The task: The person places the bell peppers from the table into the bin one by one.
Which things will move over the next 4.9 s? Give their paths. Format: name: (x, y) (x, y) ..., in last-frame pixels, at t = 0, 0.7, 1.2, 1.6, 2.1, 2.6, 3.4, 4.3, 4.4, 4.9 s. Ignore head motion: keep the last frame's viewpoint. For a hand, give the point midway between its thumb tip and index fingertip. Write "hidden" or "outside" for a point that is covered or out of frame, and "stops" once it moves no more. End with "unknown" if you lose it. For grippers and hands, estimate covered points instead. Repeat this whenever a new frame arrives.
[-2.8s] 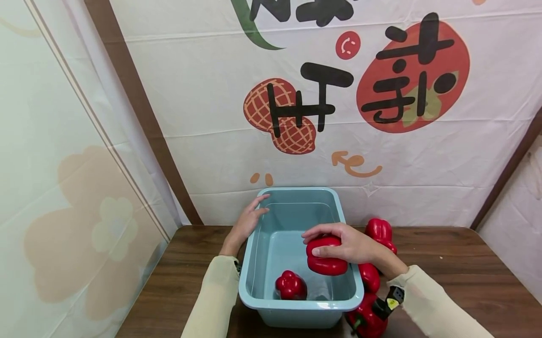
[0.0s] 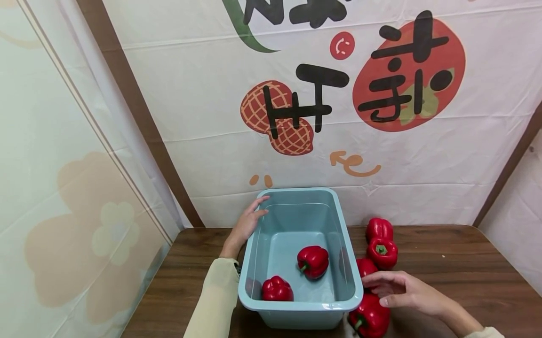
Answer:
red bell pepper: (370, 316) (372, 315) (373, 315) (373, 315) (373, 313) (374, 313) (377, 308) (379, 302) (380, 300) (386, 289)
right hand: (362, 287) (354, 301) (351, 303) (351, 300) (353, 297) (354, 297) (355, 291) (357, 286) (358, 285) (365, 276)

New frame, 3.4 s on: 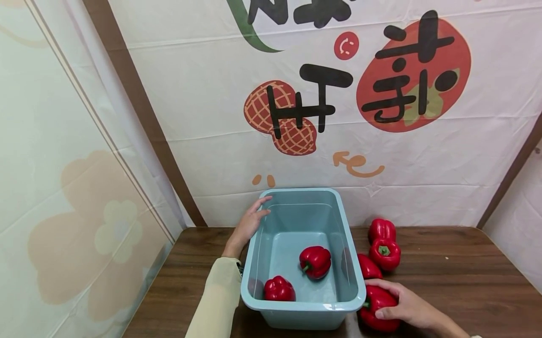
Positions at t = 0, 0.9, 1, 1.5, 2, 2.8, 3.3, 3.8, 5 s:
red bell pepper: (379, 309) (382, 303) (383, 301) (390, 290) (392, 289) (396, 283) (397, 279) (400, 277) (403, 260)
right hand: (357, 292) (359, 287) (360, 286) (368, 277) (370, 276) (374, 270) (377, 267) (378, 263) (382, 247)

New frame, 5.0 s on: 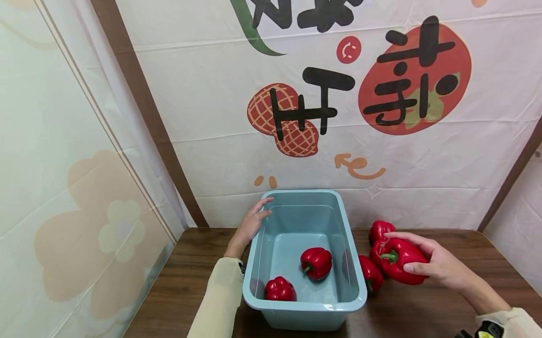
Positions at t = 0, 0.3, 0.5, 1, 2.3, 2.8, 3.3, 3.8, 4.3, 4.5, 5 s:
red bell pepper: (404, 261) (403, 258) (402, 255) (401, 249) (387, 237) (377, 235) (365, 233) (356, 233) (346, 235) (343, 235) (337, 240)
right hand: (383, 248) (383, 245) (384, 243) (380, 236) (367, 226) (357, 225) (344, 223) (334, 224) (325, 226) (322, 226) (316, 231)

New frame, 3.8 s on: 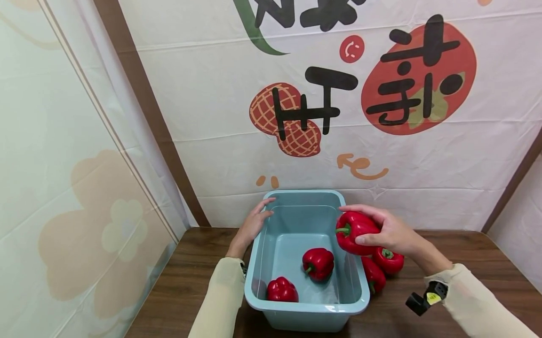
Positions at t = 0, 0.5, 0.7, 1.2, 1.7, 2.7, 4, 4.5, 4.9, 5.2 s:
red bell pepper: (358, 234) (348, 235) (346, 235) (340, 240) (332, 245) (327, 256) (329, 261) (330, 263) (324, 288) (324, 288)
right hand: (337, 225) (327, 226) (324, 227) (318, 231) (310, 237) (304, 248) (303, 254) stops

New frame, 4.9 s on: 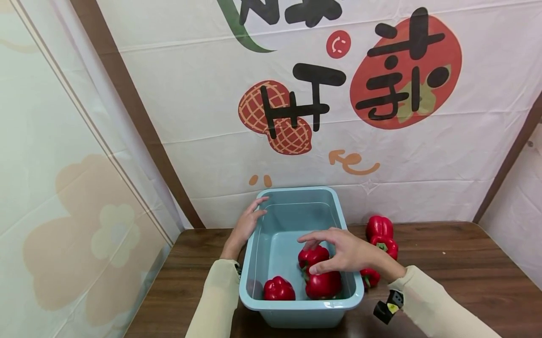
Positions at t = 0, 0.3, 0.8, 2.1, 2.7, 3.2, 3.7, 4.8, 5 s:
right hand: (295, 254) (296, 253) (300, 246) (343, 225) (349, 240) (346, 250) (343, 252) (348, 258) (351, 258)

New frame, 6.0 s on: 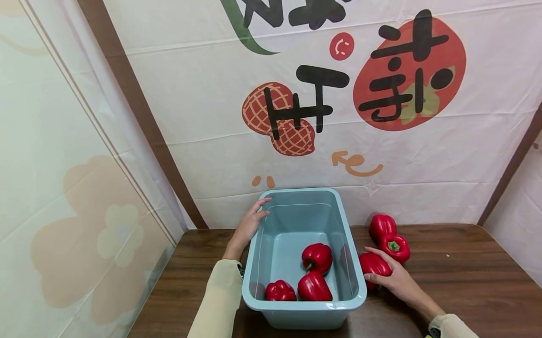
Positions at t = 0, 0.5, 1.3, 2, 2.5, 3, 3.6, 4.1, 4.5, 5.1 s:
red bell pepper: (374, 269) (375, 269) (376, 264) (380, 254) (382, 246) (381, 241) (380, 236) (379, 233) (377, 230) (373, 229)
right hand: (355, 259) (355, 260) (356, 251) (362, 242) (363, 235) (363, 228) (362, 224) (361, 221) (360, 220) (355, 218)

